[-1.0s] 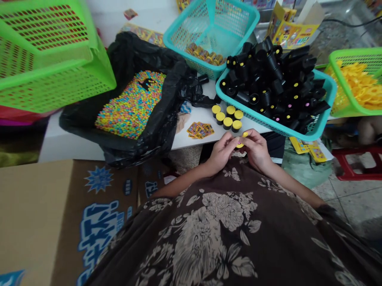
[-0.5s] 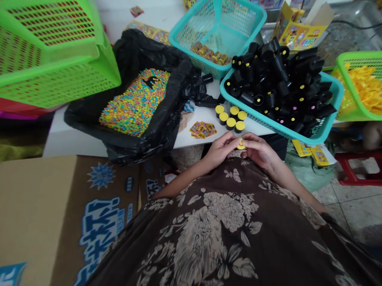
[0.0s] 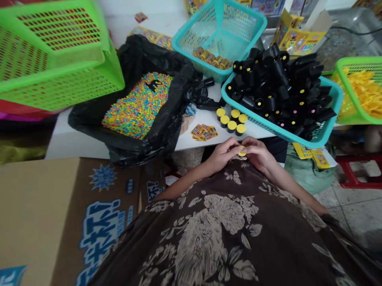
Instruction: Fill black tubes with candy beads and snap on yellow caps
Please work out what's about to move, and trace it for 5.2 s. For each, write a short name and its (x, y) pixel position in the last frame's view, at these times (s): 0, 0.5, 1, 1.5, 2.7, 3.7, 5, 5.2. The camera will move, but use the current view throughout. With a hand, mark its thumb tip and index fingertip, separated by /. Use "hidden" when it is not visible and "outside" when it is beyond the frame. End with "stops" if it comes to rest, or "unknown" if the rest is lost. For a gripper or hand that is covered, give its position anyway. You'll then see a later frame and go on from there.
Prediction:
black tube: (242, 148) (243, 148) (246, 131) (243, 129) stops
yellow cap: (242, 153) (244, 152) (247, 126) stops
black tube: hidden hidden hidden hidden (271, 71) (141, 105) (262, 154) (259, 152)
left hand: (245, 148)/(238, 152) (245, 144)/(240, 148) (248, 147)/(246, 140) (191, 121)/(184, 134) (213, 137)/(210, 141) (202, 141)/(202, 144) (268, 163)/(265, 154) (267, 160)/(264, 150)
right hand: (242, 151)/(243, 147) (242, 147)/(248, 146) (248, 126)/(247, 128) (269, 136)/(268, 137) (262, 85)/(265, 67) (147, 120)/(142, 103) (354, 102)/(363, 97) unknown

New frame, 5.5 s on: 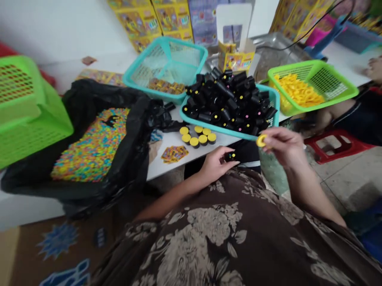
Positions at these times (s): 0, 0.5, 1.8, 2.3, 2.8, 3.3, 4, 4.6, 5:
black tube: (230, 156) (226, 158) (222, 162) (220, 158) (220, 155) (221, 158) (218, 154) (219, 159) (219, 160)
yellow cap: (261, 141) (231, 156) (223, 158) (221, 153) (222, 151) (224, 154) (222, 152) (220, 153) (219, 153)
left hand: (238, 162)/(233, 154) (235, 162)/(230, 158) (224, 152)/(219, 158) (222, 148)/(217, 155) (220, 147)/(216, 155) (224, 153)/(220, 158) (226, 155)/(221, 157) (220, 148)/(218, 156) (219, 150)/(219, 157)
right hand: (266, 131)/(265, 128) (229, 153)/(231, 153) (222, 152)/(226, 152) (221, 151)/(224, 152) (215, 156)/(221, 152) (221, 161)/(223, 153) (222, 150)/(223, 152) (217, 150)/(222, 156) (217, 151)/(222, 151)

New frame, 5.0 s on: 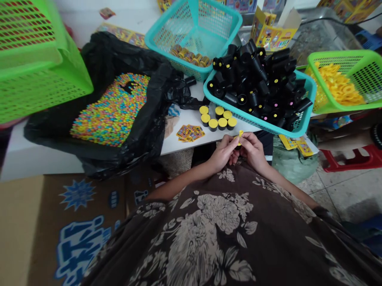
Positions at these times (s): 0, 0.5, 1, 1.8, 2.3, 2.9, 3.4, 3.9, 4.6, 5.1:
black tube: (238, 146) (238, 146) (237, 147) (236, 149) (233, 127) (232, 123) stops
yellow cap: (240, 139) (241, 139) (239, 140) (238, 145) (233, 122) (233, 118) stops
black tube with yellow dot: hidden hidden hidden hidden hidden hidden hidden hidden (221, 76) (141, 83)
left hand: (240, 136)/(236, 144) (240, 137)/(236, 143) (239, 138)/(234, 143) (238, 136)/(233, 146) (228, 131)/(222, 131) (225, 136)/(218, 144) (211, 135)/(204, 146) (171, 122)/(173, 134) (170, 120)/(171, 132) (173, 120)/(175, 131)
right hand: (238, 137)/(240, 139) (240, 139)/(242, 138) (239, 141)/(239, 139) (234, 148)/(233, 145) (232, 130)/(233, 121) (257, 143)/(253, 142) (319, 85)/(337, 91) (284, 59)/(285, 69) (224, 85)/(219, 77) (148, 90)/(139, 81)

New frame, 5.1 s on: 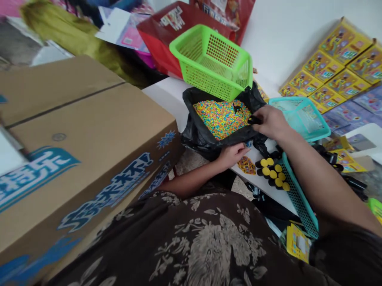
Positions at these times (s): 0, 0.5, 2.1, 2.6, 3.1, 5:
black tube with yellow dot: (254, 120) (229, 121) (258, 179) (270, 202) (247, 192) hidden
left hand: (249, 150)/(241, 155) (249, 148)/(242, 154) (264, 188)/(264, 176) (274, 208)/(273, 201) (248, 195)/(248, 191) unknown
right hand: (254, 126)/(253, 118) (227, 129)/(228, 122) (251, 217)/(253, 221) unknown

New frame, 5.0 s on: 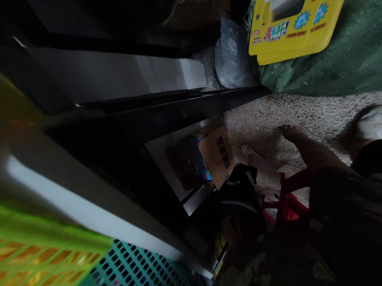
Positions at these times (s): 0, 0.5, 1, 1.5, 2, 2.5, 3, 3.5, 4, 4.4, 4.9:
black tube with yellow dot: hidden hidden (246, 196) (233, 208) outside (204, 267) (200, 261) (203, 266) outside outside outside
black tube with pink dot: hidden hidden (269, 182) (277, 234) outside (176, 278) (192, 255) outside outside outside outside

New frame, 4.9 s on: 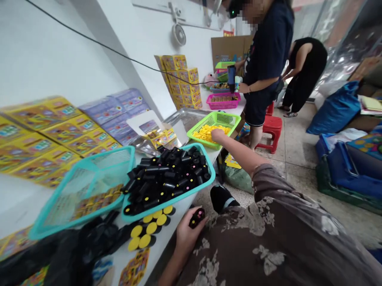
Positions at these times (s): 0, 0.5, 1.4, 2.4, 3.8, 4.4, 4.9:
black tube with yellow dot: (193, 222) (202, 218) (209, 210) hidden (132, 264) (118, 259) (113, 269)
black tube with pink dot: (199, 214) (207, 212) (212, 206) (209, 218) hidden hidden (193, 219)
yellow cap: hidden hidden (216, 208) (214, 208) (211, 214) (203, 220) (197, 217)
left hand: (205, 218)/(201, 210) (215, 214)/(209, 210) (219, 208)/(216, 204) (211, 212)/(213, 209) (145, 260)/(136, 248) (129, 254)/(117, 258) (199, 219)/(198, 213)

